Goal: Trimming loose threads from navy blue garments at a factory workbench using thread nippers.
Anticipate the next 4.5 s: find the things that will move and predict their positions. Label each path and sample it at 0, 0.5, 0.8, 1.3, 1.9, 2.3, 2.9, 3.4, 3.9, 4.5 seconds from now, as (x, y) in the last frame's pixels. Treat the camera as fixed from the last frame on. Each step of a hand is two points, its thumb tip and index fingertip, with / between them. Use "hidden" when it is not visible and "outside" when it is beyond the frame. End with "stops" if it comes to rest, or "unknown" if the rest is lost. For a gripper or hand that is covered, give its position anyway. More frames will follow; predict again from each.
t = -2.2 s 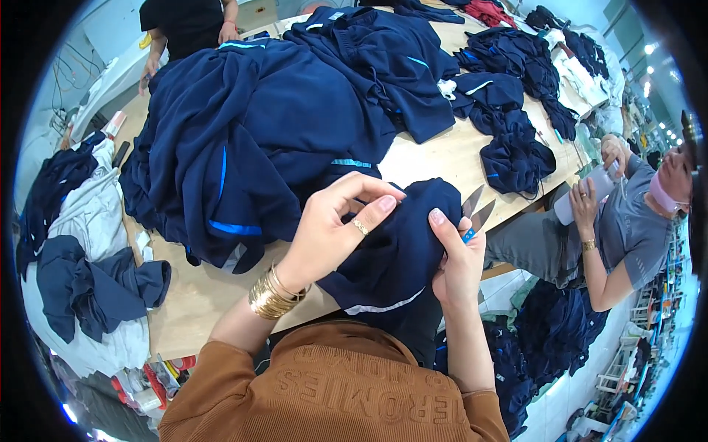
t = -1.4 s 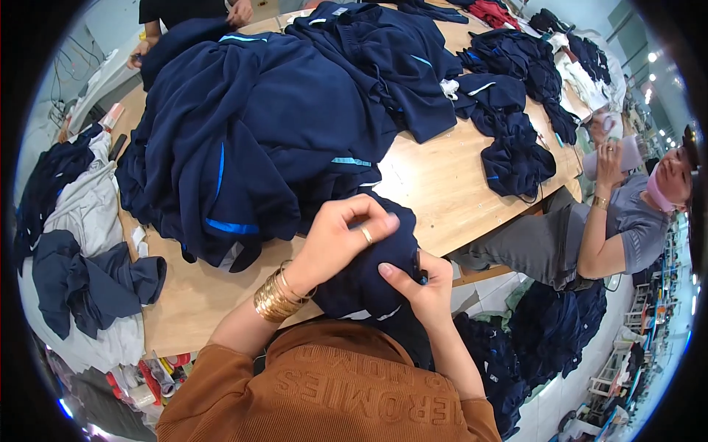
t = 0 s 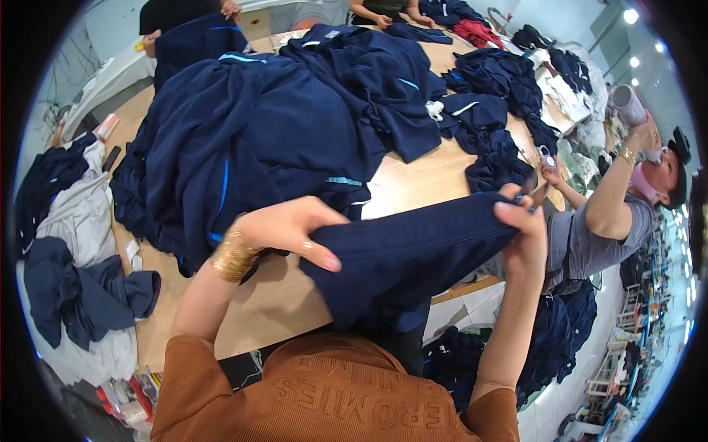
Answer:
navy blue shorts: (398, 260) (386, 249) (379, 251) (403, 271) (390, 271) (394, 273) (394, 278) (382, 275) (387, 284) (390, 286)
blue-handled thread nippers: (528, 199) (556, 211) (552, 214) (506, 182) (494, 271) (452, 283) (442, 283) (423, 289) (429, 268) (432, 267)
left hand: (334, 266)/(351, 241) (256, 201)/(248, 208) (258, 201)/(249, 209) (385, 268)/(404, 235) (363, 241)/(364, 233) (376, 248)/(367, 233) (382, 265)/(370, 248) (372, 266)/(361, 247) (374, 273)/(363, 255) (380, 275)/(367, 257)
right hand: (492, 215)/(500, 203) (536, 213)/(538, 211) (538, 217)/(541, 214) (489, 200)/(490, 191) (469, 264)/(475, 257) (443, 284)/(447, 263) (415, 276)/(437, 252) (399, 282)/(418, 252) (420, 270)/(437, 252) (417, 273)/(430, 255)

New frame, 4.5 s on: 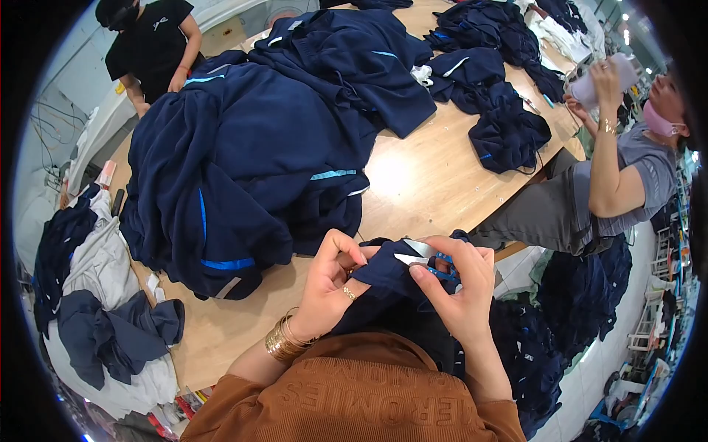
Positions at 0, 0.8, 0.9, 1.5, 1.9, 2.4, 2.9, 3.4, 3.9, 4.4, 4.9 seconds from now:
blue-handled thread nippers: (431, 261) (428, 260) (428, 259) (444, 275) (438, 287) (444, 283) (452, 279) (438, 266) (429, 264) (442, 287) (445, 284)
left hand: (374, 276)/(357, 260) (376, 278)/(358, 262) (376, 279)/(359, 262) (380, 279)/(364, 263) (378, 281)/(366, 263) (377, 278)/(367, 262) (377, 274)/(371, 256) (379, 266)/(380, 248) (382, 265)/(377, 253) (383, 271)/(377, 258) (381, 273)/(375, 262)
right hand: (415, 269)/(428, 247) (414, 271)/(426, 249) (415, 273)/(425, 250) (422, 252)/(422, 249) (417, 258)/(417, 254) (413, 266)/(413, 255) (420, 262)/(422, 247) (426, 263)/(444, 243) (415, 273)/(438, 254) (413, 271)/(412, 256) (418, 266)/(422, 251)

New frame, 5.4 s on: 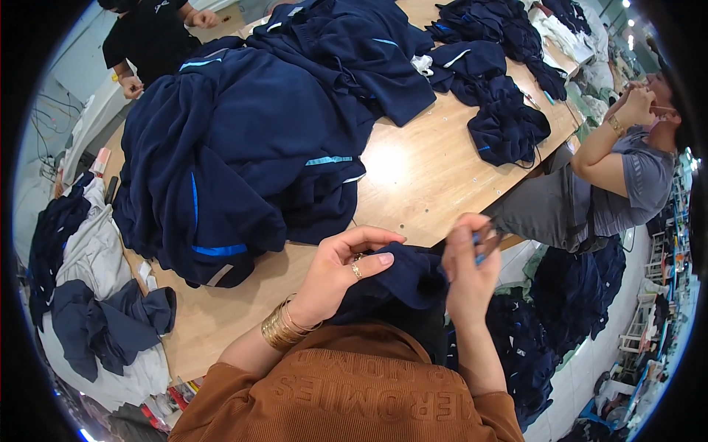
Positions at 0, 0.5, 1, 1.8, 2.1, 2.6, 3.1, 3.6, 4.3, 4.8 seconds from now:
blue-handled thread nippers: (480, 243) (442, 281) (483, 241) (418, 321) (429, 328) (445, 303) (443, 261) (443, 272) (434, 271) (439, 286)
right hand: (452, 232)/(451, 231) (414, 269)/(425, 253) (447, 238)/(453, 234) (397, 301)/(400, 284) (402, 307)/(406, 289) (419, 284)/(421, 267) (430, 266)/(449, 250) (425, 273)/(446, 264) (420, 273)/(440, 264) (412, 270)/(425, 243)

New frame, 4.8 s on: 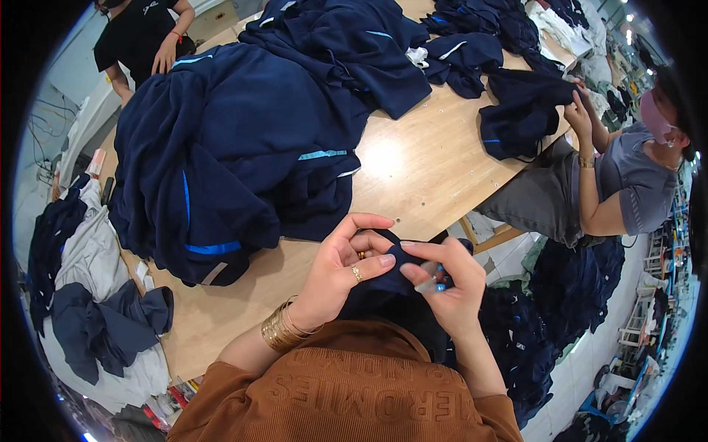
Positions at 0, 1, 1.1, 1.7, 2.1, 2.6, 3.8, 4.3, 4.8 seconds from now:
navy blue shorts: (387, 283) (396, 284) (396, 284) (407, 277) (415, 276) (405, 276) stops
blue-handled thread nippers: (435, 281) (429, 265) (430, 265) (452, 244) (476, 252) (445, 262) (448, 267) (442, 265) (450, 263)
right hand: (407, 265)/(420, 237) (423, 270)/(435, 254) (424, 270)/(435, 255) (438, 253)/(444, 245) (452, 244)/(459, 234) (428, 272)/(445, 252) (430, 275)/(450, 262) (429, 271)/(448, 262) (431, 268)/(451, 261)

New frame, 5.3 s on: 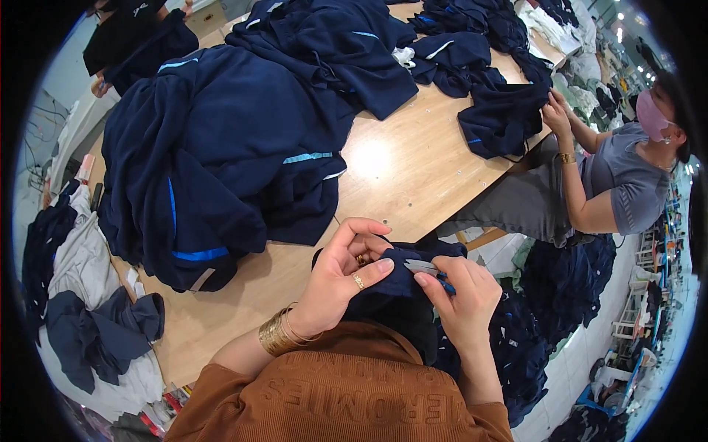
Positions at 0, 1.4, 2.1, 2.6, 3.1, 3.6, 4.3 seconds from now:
navy blue shorts: (393, 285) (395, 284) (381, 282) (375, 293) (374, 280) (358, 293) (349, 280)
blue-handled thread nippers: (429, 271) (425, 265) (423, 285) (408, 277) (421, 289) (424, 263) (391, 248)
left hand: (390, 266)/(386, 231) (388, 268)/(380, 230) (384, 252)/(374, 223) (381, 255)/(369, 226) (377, 245)/(370, 222) (391, 267)/(391, 228) (342, 248)/(349, 247)
right hand: (414, 276)/(436, 268) (414, 271)/(431, 267) (394, 298)/(425, 272) (400, 281)/(423, 271) (384, 285)/(404, 257) (400, 253)/(402, 242) (378, 254)/(388, 216)

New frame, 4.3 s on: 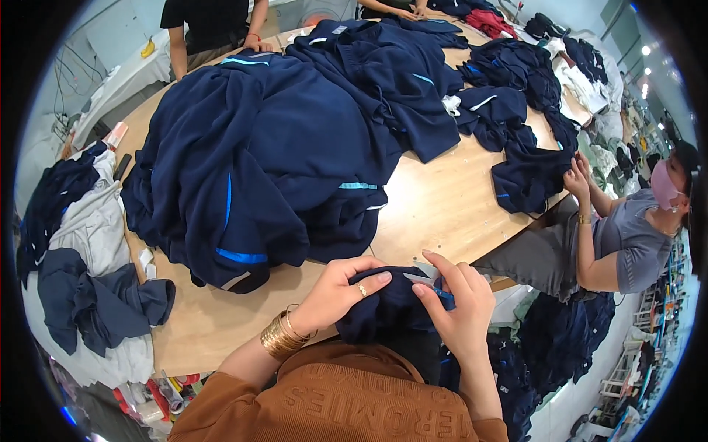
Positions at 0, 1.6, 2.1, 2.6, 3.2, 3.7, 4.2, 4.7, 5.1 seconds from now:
navy blue shorts: (387, 306) hidden (396, 311) (401, 310) (399, 312) (399, 312) (405, 309) (398, 312) (403, 307)
blue-handled thread nippers: (431, 283) (437, 284) (436, 285) (450, 282) (434, 285) (440, 288) (461, 295) (433, 287) (463, 306)
right hand: (418, 287)/(433, 255) (427, 291)/(439, 262) (427, 290)/(435, 263) (437, 292)/(446, 264) (429, 292)/(441, 265) (432, 295)/(445, 268) (448, 289)/(445, 263) (428, 294)/(439, 270) (437, 317)/(441, 285)

